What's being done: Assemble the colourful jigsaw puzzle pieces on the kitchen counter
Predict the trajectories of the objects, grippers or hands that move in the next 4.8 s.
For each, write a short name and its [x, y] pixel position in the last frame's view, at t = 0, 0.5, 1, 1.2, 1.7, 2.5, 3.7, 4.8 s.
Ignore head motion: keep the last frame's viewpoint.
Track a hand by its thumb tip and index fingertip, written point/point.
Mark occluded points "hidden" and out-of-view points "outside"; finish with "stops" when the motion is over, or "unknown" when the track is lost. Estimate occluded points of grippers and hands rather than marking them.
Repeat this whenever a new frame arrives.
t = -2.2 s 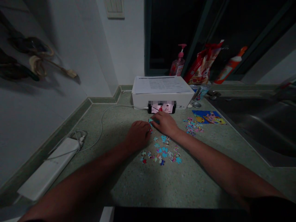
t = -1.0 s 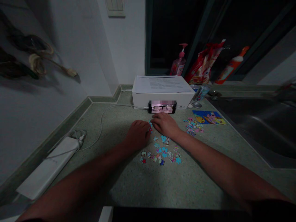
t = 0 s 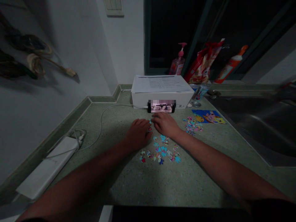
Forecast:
left hand: [150, 132]/[152, 126] [150, 132]/[152, 127] [145, 127]/[147, 125] [144, 127]/[147, 125] [150, 129]/[151, 125] [150, 132]/[153, 126] stops
right hand: [155, 123]/[151, 122] [156, 123]/[150, 122] [163, 118]/[160, 118] [160, 122]/[158, 120] [158, 123]/[156, 121] [156, 123]/[153, 121] stops

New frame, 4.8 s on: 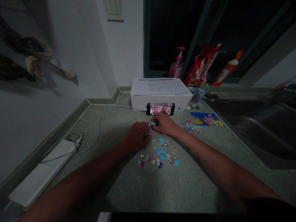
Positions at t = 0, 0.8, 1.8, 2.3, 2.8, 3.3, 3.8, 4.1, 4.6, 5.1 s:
right hand: [153, 125]/[152, 124] [153, 126]/[153, 124] [156, 122]/[153, 121] [165, 128]/[161, 127] [164, 128]/[157, 123] stops

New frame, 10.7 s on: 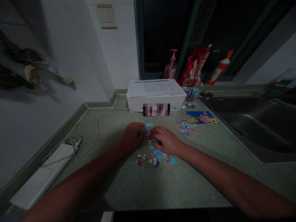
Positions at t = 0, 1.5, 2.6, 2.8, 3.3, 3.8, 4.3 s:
right hand: [152, 142]/[150, 141] [143, 160]/[140, 160] [139, 164]/[138, 164] [138, 170]/[138, 164] [140, 165]/[139, 164] [137, 176]/[137, 169] [140, 171]/[137, 168]

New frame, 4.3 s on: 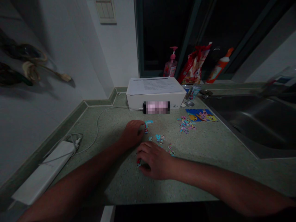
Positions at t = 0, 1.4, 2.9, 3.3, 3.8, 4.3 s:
red and teal puzzle piece: [139, 164] [166, 130] hidden hidden hidden hidden
right hand: [140, 167]/[137, 164] [167, 131]/[165, 129] [165, 137]/[161, 137] [165, 137]/[161, 137] [166, 137]/[161, 137] [167, 134]/[162, 137]

